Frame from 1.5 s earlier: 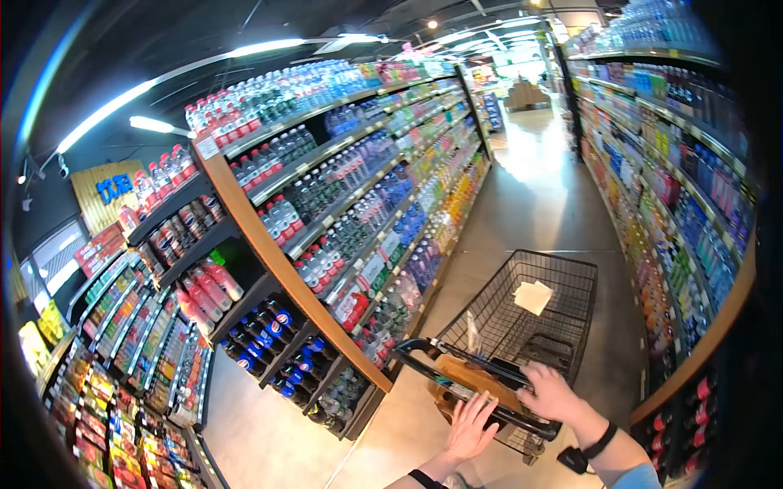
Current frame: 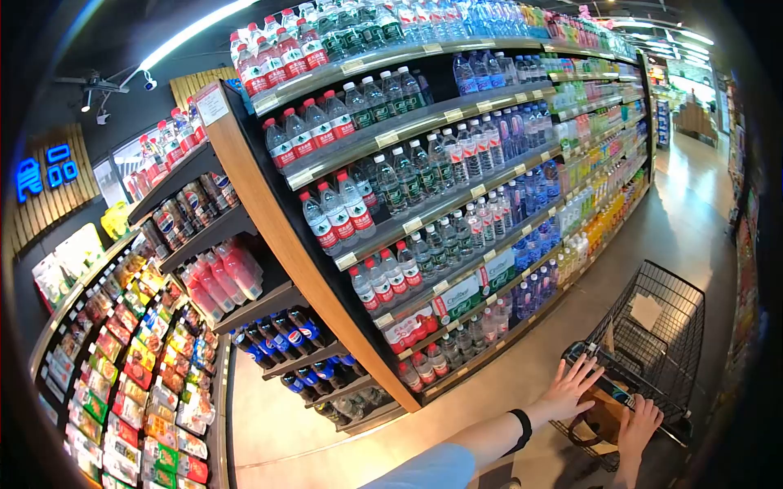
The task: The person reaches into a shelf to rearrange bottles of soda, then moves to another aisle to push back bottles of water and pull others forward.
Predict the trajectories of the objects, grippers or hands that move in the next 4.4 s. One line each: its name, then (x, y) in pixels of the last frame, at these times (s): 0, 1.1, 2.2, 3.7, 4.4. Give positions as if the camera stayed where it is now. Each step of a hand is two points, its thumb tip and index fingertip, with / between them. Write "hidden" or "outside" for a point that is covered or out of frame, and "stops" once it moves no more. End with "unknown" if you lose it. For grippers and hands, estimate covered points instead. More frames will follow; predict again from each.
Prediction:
black wire shopping cart: (636, 348) (639, 305) stops
left hand: (591, 402)/(602, 367) (378, 283)/(368, 265) (372, 252)/(361, 237) (376, 259)/(368, 242) (370, 267)/(361, 252)
right hand: (632, 405)/(640, 397) (471, 256)/(469, 239) (347, 172)/(351, 168) (361, 170)/(358, 165) (357, 172)/(350, 164)

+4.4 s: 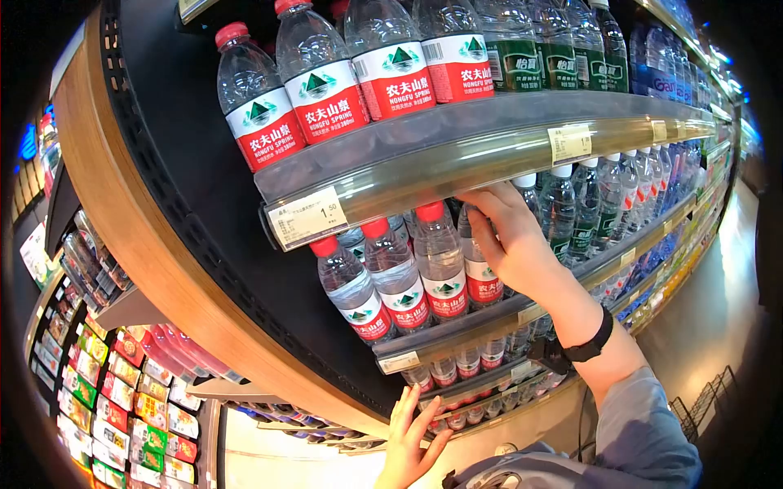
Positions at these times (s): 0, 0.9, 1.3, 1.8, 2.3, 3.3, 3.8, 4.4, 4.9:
black wire shopping cart: (697, 416) (697, 416) (697, 416) (683, 464) (688, 466) hidden hidden hidden (753, 228)
left hand: (452, 432)/(439, 400) (442, 457)/(441, 439) (463, 482)/(464, 458) outside unknown
right hand: (480, 216)/(465, 188) (591, 414)/(586, 405) (636, 456)/(636, 449) unknown

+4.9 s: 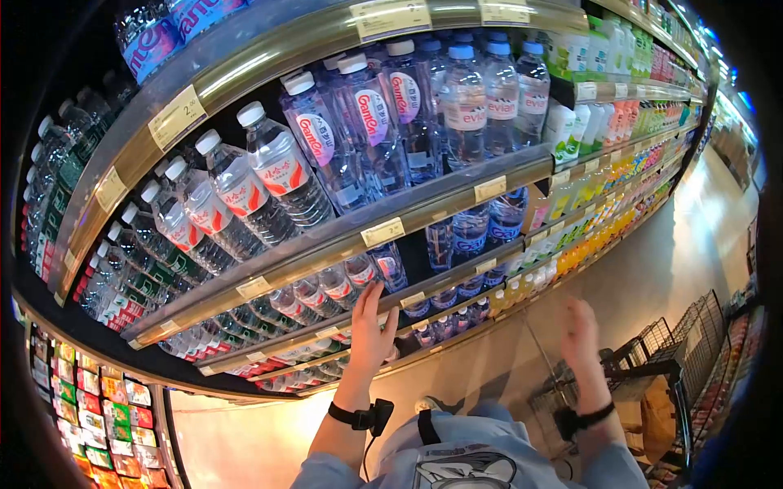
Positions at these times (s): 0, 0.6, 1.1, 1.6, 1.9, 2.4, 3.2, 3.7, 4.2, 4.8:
left hand: (395, 309)/(381, 283) (393, 275)/(369, 244) (389, 263)/(377, 242) (381, 249)/(376, 240) (377, 256)/(377, 242) (377, 280)/(377, 246) (374, 284)/(374, 247) (377, 282)/(376, 244) (374, 275)/(377, 242) (372, 348)/(378, 320)
right hand: (562, 317)/(567, 300) (430, 219)/(436, 211) (448, 218)/(444, 215) (440, 218)/(443, 216) (438, 223)/(439, 218) (388, 223)/(389, 215) (389, 221)/(387, 221) (418, 232)/(411, 228) (423, 226)/(420, 221) (443, 232)/(441, 228)

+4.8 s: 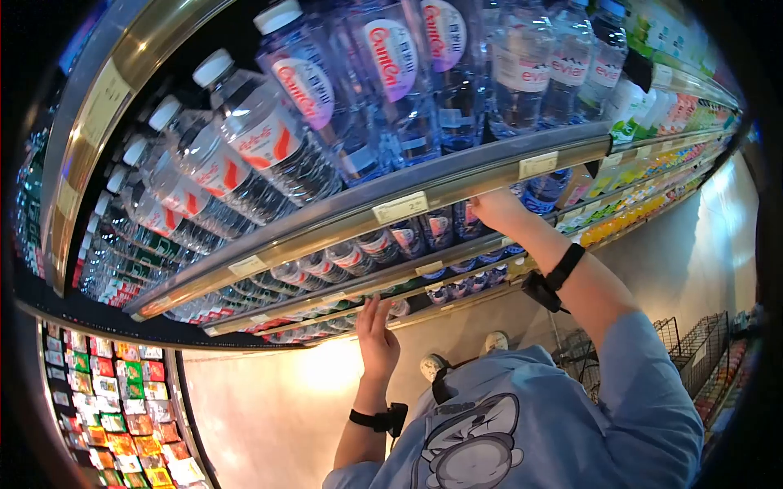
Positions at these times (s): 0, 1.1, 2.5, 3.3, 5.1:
left hand: (381, 330)/(389, 301) (349, 384)/(350, 373) (434, 402)/(435, 385) (384, 312)/(383, 283) unknown
right hand: (473, 204)/(471, 198) (512, 265)/(503, 254) (589, 301)/(589, 286) (432, 0)/outside unknown

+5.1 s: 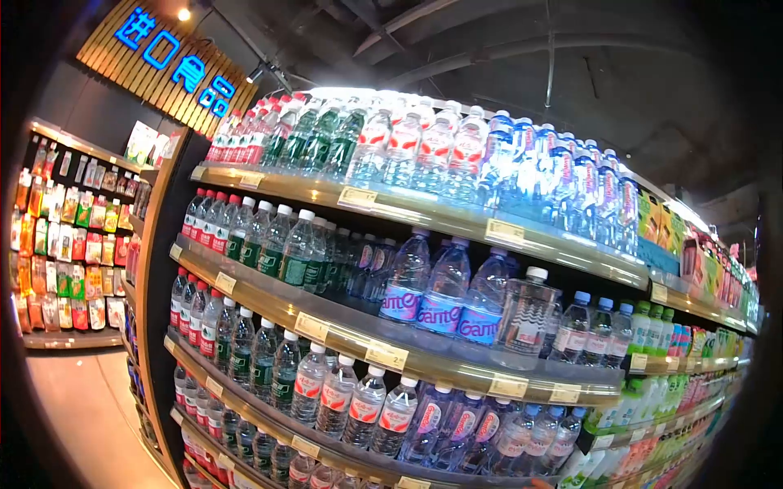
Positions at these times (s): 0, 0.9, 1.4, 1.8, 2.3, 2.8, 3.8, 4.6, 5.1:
white-capped Ganten water bottle: (362, 265) (362, 265) (362, 265) (362, 265) (362, 265) (362, 265) (349, 262) (340, 257) (335, 249)

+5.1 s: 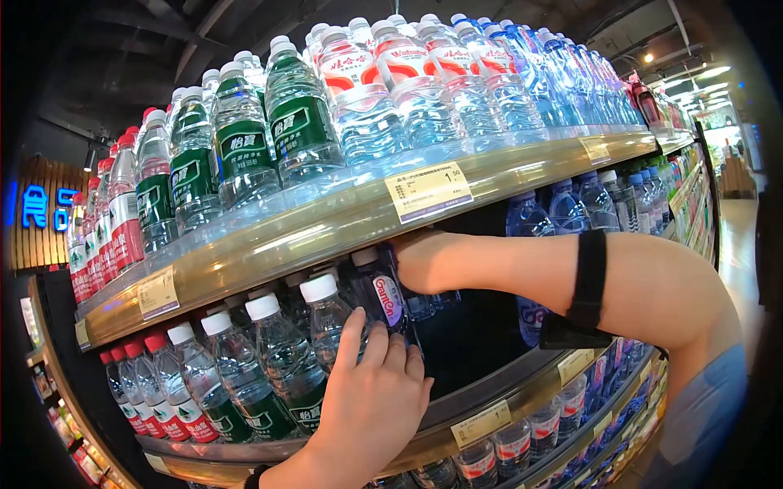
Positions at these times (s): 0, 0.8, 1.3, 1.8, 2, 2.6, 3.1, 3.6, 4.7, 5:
white-capped Ganten water bottle: (385, 302) (383, 302) (381, 308) (380, 304) (378, 303) (378, 301) (378, 305) (380, 307) (387, 327) (392, 333)
white-capped Ganten water bottle: (420, 297) (426, 302) (432, 306) (422, 299) (428, 297) (421, 297) (422, 299) (422, 303) (436, 318) (444, 311)
white-capped Ganten water bottle: hidden hidden hidden hidden hidden hidden hidden (454, 285) (484, 303) (497, 297)
left hand: (423, 383)/(410, 352) (425, 381)/(409, 356) (426, 380)/(418, 346) (456, 355)/(466, 319) (449, 348)/(455, 311) (437, 357)/(441, 320) (430, 361)/(437, 324) (440, 362)/(438, 320) (437, 286)/(378, 250) (449, 281)/(394, 257)
right hand: (407, 278)/(406, 275) (390, 257)/(377, 246) (436, 271)/(396, 263) (443, 278)/(433, 261) (460, 281)/(455, 274) (448, 260)/(441, 256) (431, 250)/(422, 246) (470, 259)/(461, 256) (474, 298)/(456, 251) (491, 286)/(475, 240)

